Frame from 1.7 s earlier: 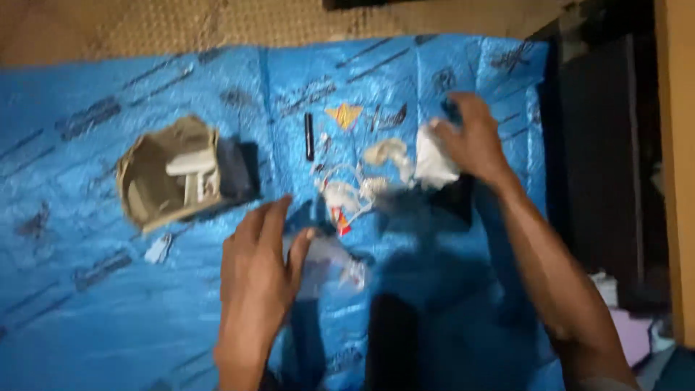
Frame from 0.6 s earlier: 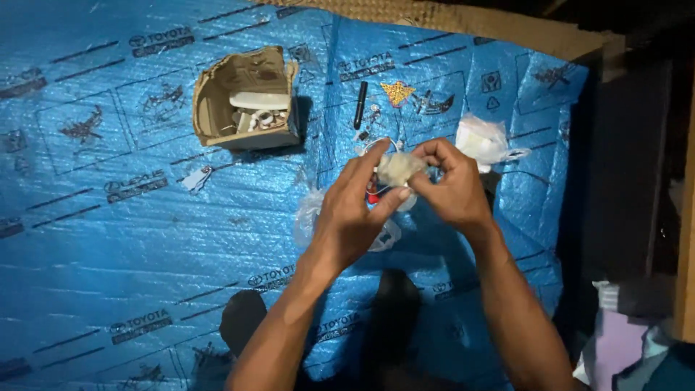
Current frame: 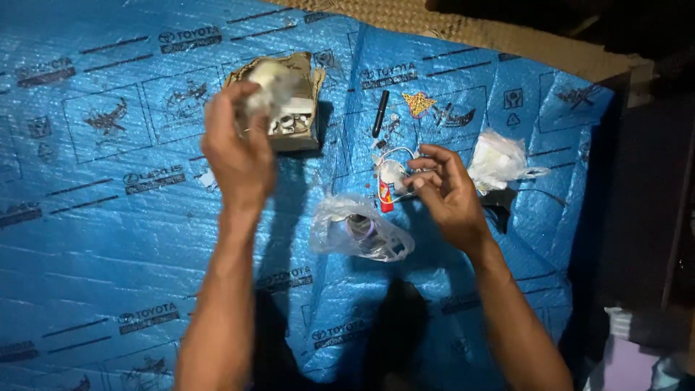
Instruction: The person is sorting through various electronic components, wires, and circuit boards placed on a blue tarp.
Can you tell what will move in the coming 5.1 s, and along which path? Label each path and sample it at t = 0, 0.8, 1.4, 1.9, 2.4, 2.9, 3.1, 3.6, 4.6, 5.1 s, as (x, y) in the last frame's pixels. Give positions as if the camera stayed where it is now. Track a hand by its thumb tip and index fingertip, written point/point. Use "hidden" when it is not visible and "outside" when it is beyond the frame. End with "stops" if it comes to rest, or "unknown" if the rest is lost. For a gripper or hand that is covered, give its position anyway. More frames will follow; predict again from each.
beige crumpled plastic bundle: (268, 87) (275, 115) (271, 107) stops
small white knotted plastic bundle: (392, 174) (392, 174) (398, 164) (426, 182) (414, 175) (418, 170) (419, 169) (417, 169) (410, 166) (411, 165)
left hand: (262, 105)/(248, 87) (267, 127)/(279, 106) (340, 174)/(333, 150) (412, 196)/(416, 150) (390, 168)/(389, 161) (394, 172)/(395, 171) (390, 167)/(394, 176) (407, 180)/(406, 165) (406, 185)/(403, 166) (408, 185)/(403, 171)
right hand: (417, 185)/(422, 153) (475, 168)/(470, 154) (401, 174)/(410, 164) (437, 179)/(426, 180) (440, 178)/(426, 158) (447, 161)/(428, 158) (451, 159)/(430, 158) (459, 156)/(429, 157) (434, 170)/(424, 162) (420, 185)/(419, 160)

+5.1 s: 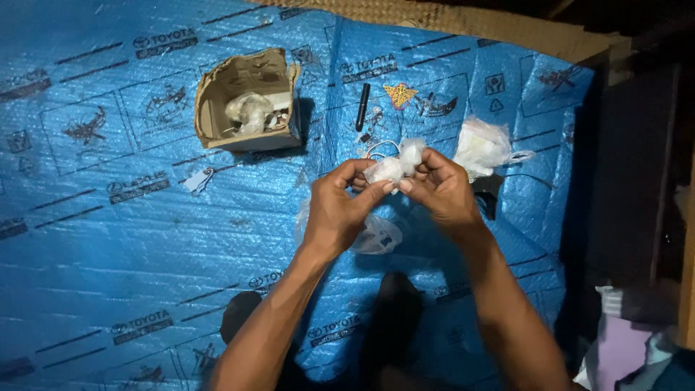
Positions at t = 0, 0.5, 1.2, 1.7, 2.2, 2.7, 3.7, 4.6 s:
small white knotted plastic bundle: (395, 164) (399, 173) (531, 51) (528, 2) hidden hidden hidden hidden
gold triangular ornament: (399, 96) (399, 96) (399, 96) (399, 96) (399, 96) (399, 96) (402, 100) (384, 156)
left hand: (389, 185)/(384, 171) (382, 188)/(381, 176) (365, 171)/(372, 136) (358, 165)/(366, 143) (363, 170)/(370, 147) (350, 167)/(348, 140) (339, 179)/(327, 148) (368, 158)/(370, 160)
right hand: (402, 184)/(400, 159) (397, 191)/(393, 172) (519, 60)/(529, 60) (529, 6)/(537, 9) (542, 0)/(538, 2) (509, 85)/(501, 81) (404, 107)/(411, 97) (409, 164)/(413, 164)

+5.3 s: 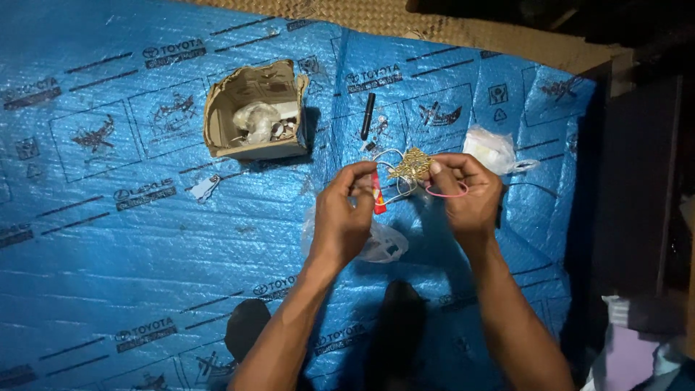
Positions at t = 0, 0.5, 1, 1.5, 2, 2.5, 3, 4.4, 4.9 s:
gold triangular ornament: (412, 166) (408, 171) (414, 171) (402, 168) (379, 161) (378, 165) (387, 157) (384, 184) (271, 126)
thin pink band: (446, 190) (441, 203) (447, 203) (421, 216) (456, 212) hidden hidden hidden (354, 189)
left hand: (370, 187)/(374, 169) (394, 188)/(391, 169) (369, 174)/(370, 165) (384, 180)/(386, 174) (368, 175)/(370, 168) (360, 171)/(365, 167) (343, 166)/(352, 161) (365, 179)/(369, 173) (262, 143)/(264, 145)
right hand: (434, 165)/(430, 162) (428, 173)/(427, 171) (437, 169)/(434, 170) (400, 191)/(399, 193) (438, 178)/(432, 182) (419, 204)/(401, 162) (412, 170)/(409, 176) (393, 185)/(399, 195) (409, 174)/(405, 181)

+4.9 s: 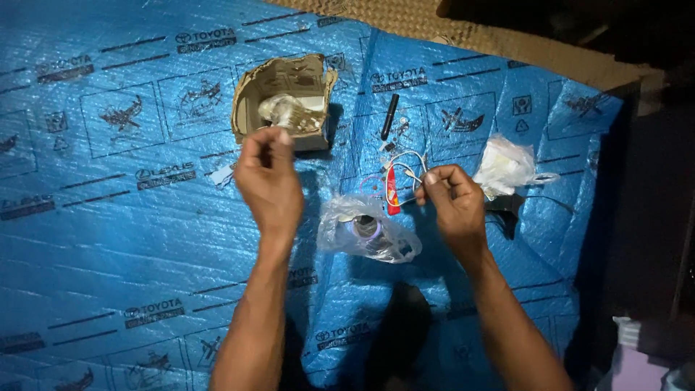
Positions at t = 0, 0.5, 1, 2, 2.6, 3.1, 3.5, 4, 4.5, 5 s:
left hand: (287, 133)/(288, 135) (255, 95)/(254, 96) (276, 103)/(270, 93) (268, 169)/(266, 151) (322, 190)/(307, 178) (338, 208)/(345, 179) (343, 216)/(352, 189) (345, 223)/(334, 212) (364, 173)/(359, 164) (380, 166)/(374, 156)
right hand: (429, 176)/(424, 183) (420, 186)/(416, 186) (422, 179)/(419, 179) (395, 126)/(401, 124) (423, 137)/(425, 137) (449, 171)/(447, 171) (393, 237)/(392, 233) (441, 178)/(441, 178) (433, 165)/(432, 164) (424, 158)/(428, 151)

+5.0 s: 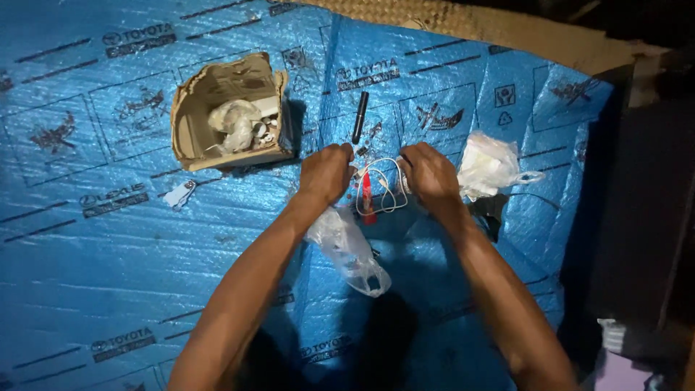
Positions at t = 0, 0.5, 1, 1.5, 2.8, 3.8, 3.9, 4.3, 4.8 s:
translucent plastic bag with small items: (347, 244) (347, 244) (347, 254) (337, 252) (291, 256) (235, 309) stops
small metal chain trinket: (363, 152) (363, 152) (363, 152) (363, 152) (362, 149) (391, 215) (391, 216) (406, 209) (393, 207)
left hand: (354, 171)/(348, 160) (340, 161)/(340, 166) (335, 233)/(332, 226) (311, 248)/(311, 242) (249, 265)/(251, 257) (384, 224)/(387, 209) (388, 226)/(392, 217) (372, 240)/(378, 240) (393, 225)/(397, 201)
right hand: (399, 163)/(403, 155) (408, 159)/(408, 158) (396, 207)/(400, 205) (355, 256)/(361, 248) (362, 156)/(363, 150) (396, 227)/(398, 210) (398, 222)/(399, 207) (437, 208)/(448, 188) (398, 209)/(398, 200)

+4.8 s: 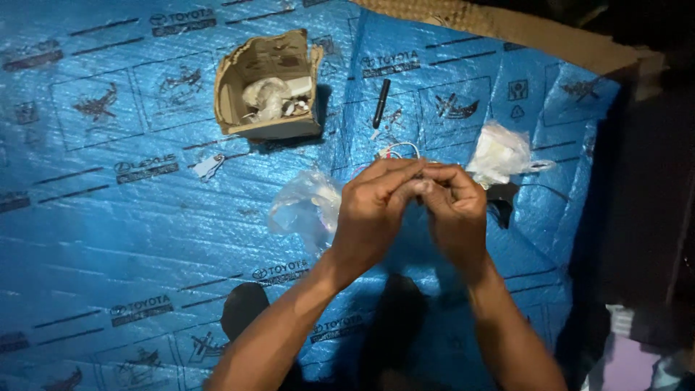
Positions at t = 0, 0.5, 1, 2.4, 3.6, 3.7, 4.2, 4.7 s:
small metal chain trinket: (421, 178) (387, 183) (384, 180) (389, 182) (250, 85) (246, 83) hidden hidden
left hand: (424, 188)/(428, 167) (360, 161)/(369, 159) (379, 171)/(384, 166) (384, 180)/(391, 181) (244, 94)/(241, 88) (240, 90)/(235, 84) (280, 134)/(276, 121) (327, 163)/(323, 153)
right hand: (424, 183)/(424, 176) (424, 188)/(426, 193) (391, 181)/(396, 180) (398, 182)/(398, 176) (412, 182)/(406, 173) (411, 183)/(405, 174) (426, 175)/(425, 168) (392, 201)/(404, 214)

